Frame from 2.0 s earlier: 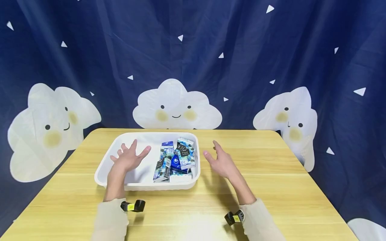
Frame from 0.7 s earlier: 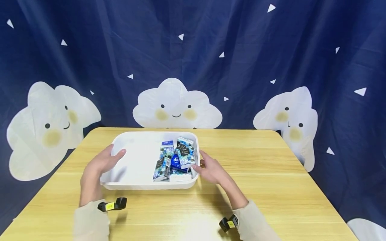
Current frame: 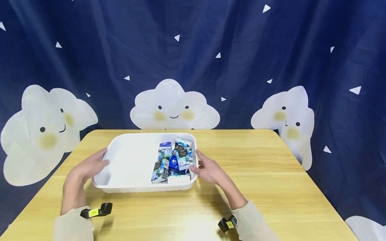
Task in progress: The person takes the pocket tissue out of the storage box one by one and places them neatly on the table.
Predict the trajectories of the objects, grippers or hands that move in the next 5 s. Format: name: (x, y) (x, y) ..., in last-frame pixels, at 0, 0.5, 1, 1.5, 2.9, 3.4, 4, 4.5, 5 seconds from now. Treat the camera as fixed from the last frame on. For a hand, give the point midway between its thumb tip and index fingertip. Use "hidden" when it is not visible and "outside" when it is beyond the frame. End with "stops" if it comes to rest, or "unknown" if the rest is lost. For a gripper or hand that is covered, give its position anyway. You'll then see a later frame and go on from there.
left hand: (104, 154) (100, 156) (98, 163) stops

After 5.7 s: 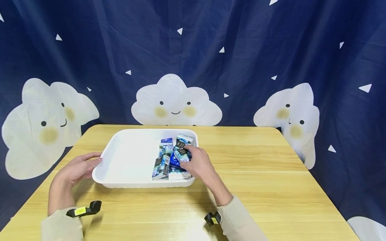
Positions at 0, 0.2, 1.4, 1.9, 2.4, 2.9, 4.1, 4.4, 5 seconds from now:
blue floral pocket tissue pack: (183, 152) (183, 152) (214, 141) (229, 141) (241, 143) (247, 145) (255, 152) stops
right hand: (182, 155) (182, 154) (213, 142) (228, 141) (241, 143) (247, 144) (256, 152) stops

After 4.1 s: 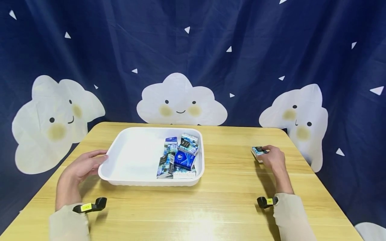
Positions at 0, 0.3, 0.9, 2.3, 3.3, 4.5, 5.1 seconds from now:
right hand: (261, 153) (262, 154) (262, 156) (265, 155) (265, 155) (241, 145) (221, 146)

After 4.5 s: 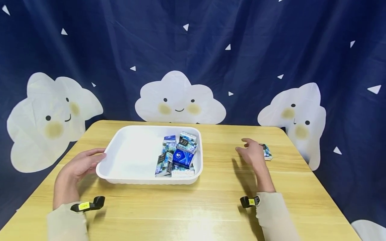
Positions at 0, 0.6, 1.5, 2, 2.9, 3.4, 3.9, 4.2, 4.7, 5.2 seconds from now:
blue floral pocket tissue pack: (168, 162) (168, 162) (168, 162) (168, 162) (167, 160) (167, 161) (164, 160) (166, 159) (171, 156) (181, 152)
right hand: (240, 143) (220, 145) (191, 144) (174, 148) (162, 160) (163, 161) (166, 160) (168, 158) (173, 155) (182, 151)

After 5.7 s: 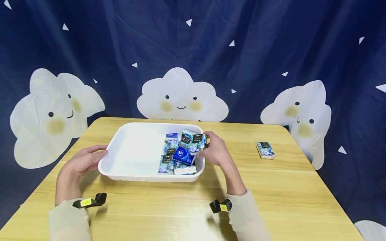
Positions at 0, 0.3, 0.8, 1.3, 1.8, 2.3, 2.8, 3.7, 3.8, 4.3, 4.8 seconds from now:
blue floral pocket tissue pack: (198, 143) (208, 142) (226, 144) (238, 148) (239, 154) (241, 154) (241, 154) (241, 153) (242, 152) (248, 149) (249, 148)
right hand: (199, 145) (210, 143) (229, 144) (240, 147) (242, 154) (244, 154) (242, 151) (232, 156) (235, 156) (243, 150) (243, 148)

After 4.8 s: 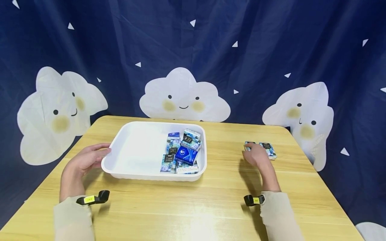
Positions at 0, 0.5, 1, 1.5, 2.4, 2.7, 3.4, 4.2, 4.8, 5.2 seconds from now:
right hand: (245, 149) (242, 150) (246, 151) (244, 150) (243, 149) (244, 149) (234, 141) (208, 145) (194, 156) (189, 164)

